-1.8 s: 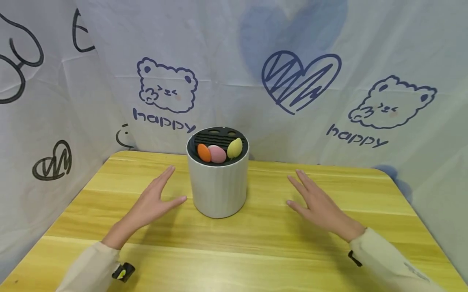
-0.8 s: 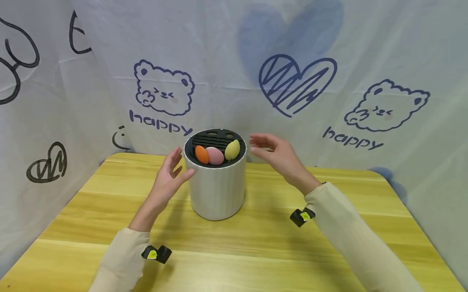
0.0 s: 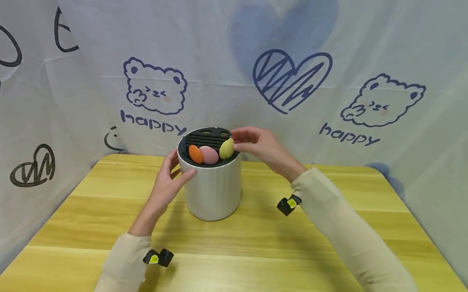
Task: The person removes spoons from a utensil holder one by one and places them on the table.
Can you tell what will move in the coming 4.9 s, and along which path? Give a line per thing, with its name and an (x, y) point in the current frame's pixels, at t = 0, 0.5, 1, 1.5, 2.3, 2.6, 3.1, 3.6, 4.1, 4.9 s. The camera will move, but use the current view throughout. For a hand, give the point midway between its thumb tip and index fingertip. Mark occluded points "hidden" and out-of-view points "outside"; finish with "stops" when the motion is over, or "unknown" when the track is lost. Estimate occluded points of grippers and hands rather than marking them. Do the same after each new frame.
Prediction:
yellow long-handled spoon: (227, 149) (226, 147) (227, 147) (225, 147) (225, 145) (227, 141) (229, 126) (232, 111) (242, 96) (249, 132)
right hand: (231, 141) (231, 144) (231, 147) (228, 145) (227, 142) (229, 137) (231, 122) (236, 107) (246, 92) (250, 127)

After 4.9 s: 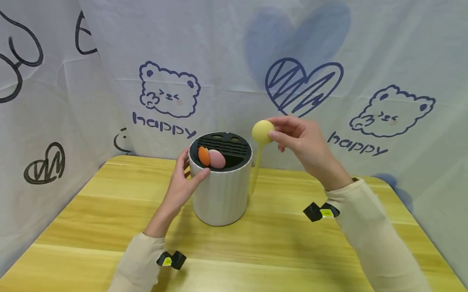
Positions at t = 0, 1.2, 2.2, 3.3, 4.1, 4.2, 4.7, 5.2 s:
yellow long-handled spoon: (263, 135) (261, 174) (261, 189) (259, 202) (259, 205) stops
right hand: (264, 131) (260, 170) (259, 184) (257, 195) (256, 199) (256, 200) (256, 200) (265, 190)

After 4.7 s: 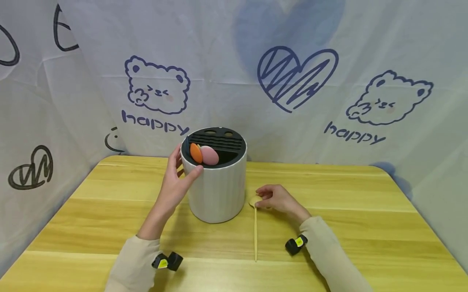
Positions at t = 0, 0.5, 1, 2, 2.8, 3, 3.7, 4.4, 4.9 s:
pink long-handled spoon: (210, 156) (210, 156) (210, 156) (210, 156) (210, 156) (210, 156) (211, 154) (213, 153) (218, 143)
right hand: (253, 196) (262, 186) (263, 172) (245, 157) (220, 150) (215, 151) (211, 156) (214, 152) (219, 140)

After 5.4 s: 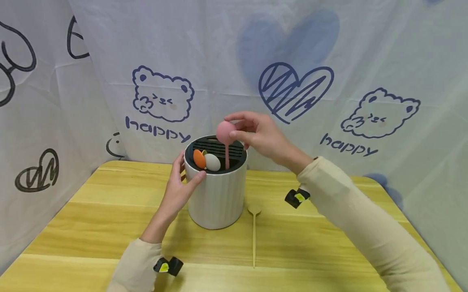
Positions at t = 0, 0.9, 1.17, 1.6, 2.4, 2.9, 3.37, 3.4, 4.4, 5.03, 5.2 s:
pink long-handled spoon: (226, 135) (238, 107) (245, 99) (258, 101) (259, 142) (263, 157) (265, 170) (265, 170) (270, 197) (271, 204) (271, 206)
right hand: (227, 129) (240, 102) (247, 96) (258, 98) (258, 140) (261, 156) (262, 167) (263, 168) (267, 192) (267, 200) (267, 201)

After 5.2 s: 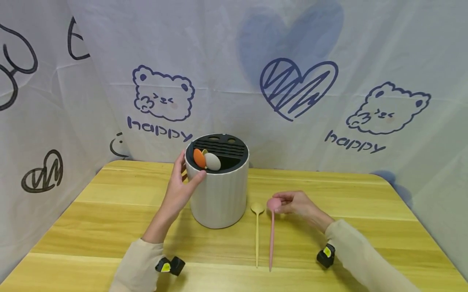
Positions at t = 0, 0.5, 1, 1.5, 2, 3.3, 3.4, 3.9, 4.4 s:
right hand: (270, 200) (270, 203) (268, 203) (267, 203) (269, 200) (263, 181) (261, 180) (245, 163) (231, 157)

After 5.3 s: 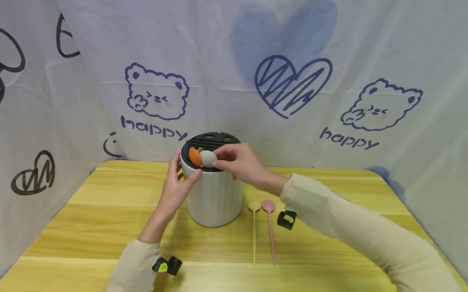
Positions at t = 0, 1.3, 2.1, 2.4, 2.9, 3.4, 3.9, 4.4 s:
white long-handled spoon: (208, 159) (232, 108) (252, 116) (254, 139) (251, 171) (248, 186) (255, 190) (271, 198)
right hand: (211, 161) (237, 112) (255, 113) (258, 136) (252, 168) (248, 181) (254, 185) (268, 191)

